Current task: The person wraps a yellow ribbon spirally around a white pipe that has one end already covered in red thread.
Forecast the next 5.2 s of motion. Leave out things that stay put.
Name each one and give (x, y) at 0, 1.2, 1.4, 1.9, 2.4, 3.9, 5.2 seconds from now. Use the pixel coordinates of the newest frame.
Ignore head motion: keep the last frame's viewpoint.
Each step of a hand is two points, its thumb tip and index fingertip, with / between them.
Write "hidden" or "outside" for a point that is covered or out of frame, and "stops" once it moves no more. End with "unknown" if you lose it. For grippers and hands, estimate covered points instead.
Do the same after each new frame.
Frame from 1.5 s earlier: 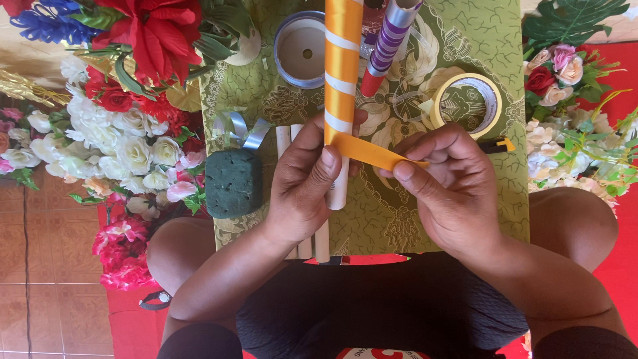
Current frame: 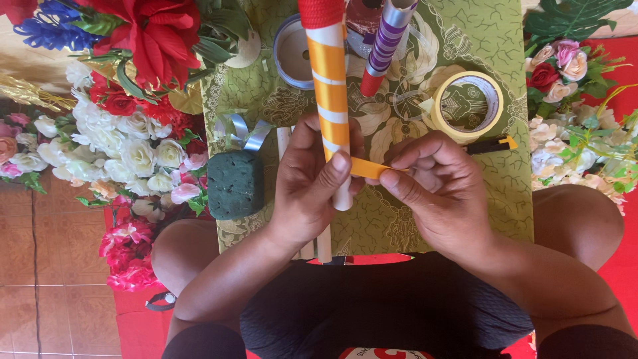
white pipe with red thread end: (328, 65) (325, 80) (322, 81) (317, 85) (318, 96) (320, 112) (326, 120)
yellow satin ribbon: (334, 115) (336, 120) (334, 119) (332, 122) (333, 129) (334, 134) (336, 139)
left hand: (345, 156)/(341, 131) (334, 153)/(375, 115) (334, 155)/(357, 97) (341, 164)/(360, 104) (341, 158)/(361, 102) (338, 160)/(350, 130) (340, 161)/(361, 138)
right hand: (386, 177)/(399, 168) (381, 180)/(393, 169) (379, 182)/(393, 170) (376, 178)/(388, 168) (375, 179)/(379, 162) (376, 178)/(376, 172) (374, 174)/(371, 170)

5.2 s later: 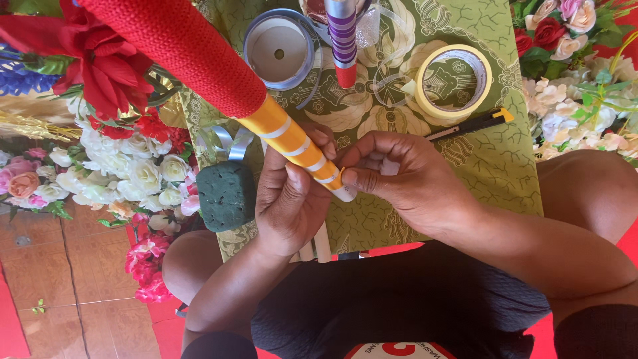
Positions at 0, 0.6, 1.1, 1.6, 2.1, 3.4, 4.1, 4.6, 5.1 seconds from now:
white pipe with red thread end: (277, 130) (277, 126) (279, 120) (279, 121) (279, 142) (265, 105) (257, 120) (255, 121) (249, 124)
yellow satin ribbon: (296, 146) (296, 144) (297, 139) (298, 141) (297, 158) (284, 135) (274, 150) (272, 152) (270, 154)
left hand: (298, 170)/(319, 142) (296, 166)/(321, 143) (296, 162)/(318, 142) (296, 164)/(321, 148) (295, 176)/(326, 164) (247, 156)/(285, 99) (216, 150)/(253, 100) (229, 149)/(259, 109) (223, 158)/(259, 104)
right hand: (344, 175)/(343, 170) (345, 175)/(336, 164) (349, 172)/(340, 160) (351, 173)/(336, 165) (350, 185)/(347, 169) (327, 206)/(314, 191) (319, 216)/(301, 197) stops

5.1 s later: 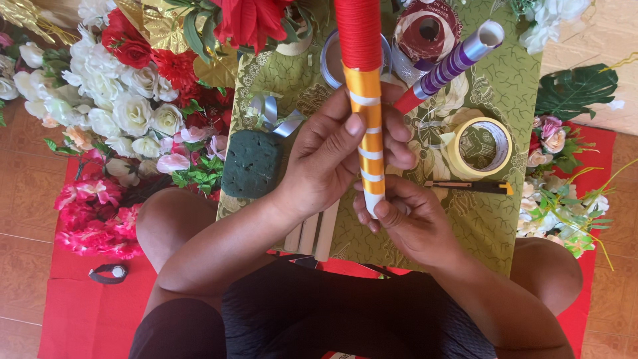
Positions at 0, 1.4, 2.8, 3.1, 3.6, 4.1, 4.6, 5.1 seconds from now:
white pipe with red thread end: (366, 105) (420, 151) (465, 159) (463, 160) (464, 167) (462, 172) (461, 172) (461, 167)
yellow satin ribbon: (370, 138) (456, 157) (474, 140) (473, 142) (473, 152) (472, 159) (471, 160) (472, 152)
left hand: (360, 121)/(396, 91) (179, 95)/(338, 62) (429, 228)/(430, 207) (428, 231)/(426, 200) (434, 244)/(415, 200) (430, 245)/(402, 196) (430, 244)/(402, 199) (427, 239)/(408, 196)
right hand: (380, 209)/(359, 187) (548, 187)/(538, 151) (494, 154)/(493, 127) (492, 153)/(492, 129) (500, 152)/(483, 128) (505, 155)/(477, 132) (493, 157)/(475, 133) (528, 155)/(483, 128)

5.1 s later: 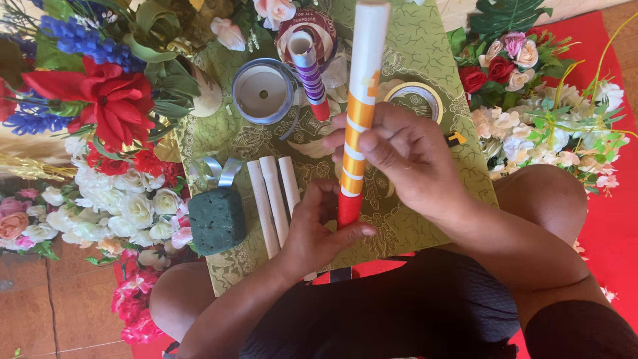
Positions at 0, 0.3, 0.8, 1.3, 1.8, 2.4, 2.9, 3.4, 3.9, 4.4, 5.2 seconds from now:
white pipe with red thread end: (354, 160) (355, 153) (345, 157) (329, 167) (334, 167) (328, 160) (335, 150) (334, 146) (308, 152) (306, 160) (343, 184)
yellow satin ribbon: (356, 143) (357, 137) (345, 140) (330, 149) (335, 146) (328, 137) (337, 123) (336, 120) (307, 122) (303, 133) (350, 170)
left hand: (370, 230)/(342, 197) (361, 217)/(352, 191) (345, 213)/(368, 192) (325, 213)/(362, 210) (329, 212)/(364, 209) (321, 204)/(349, 206) (331, 204)/(351, 187) (336, 208)/(345, 200) (296, 202)/(333, 207) (292, 210)/(334, 221) (340, 233)/(333, 238)
right hand: (364, 140)/(339, 124) (384, 121)/(352, 113) (363, 139)/(350, 115) (336, 174)/(321, 139) (333, 170)/(318, 148) (325, 178)/(312, 143) (322, 176)/(312, 126) (322, 185)/(308, 125) (327, 193)/(304, 137) (317, 198)/(304, 167) (388, 168)/(353, 101)

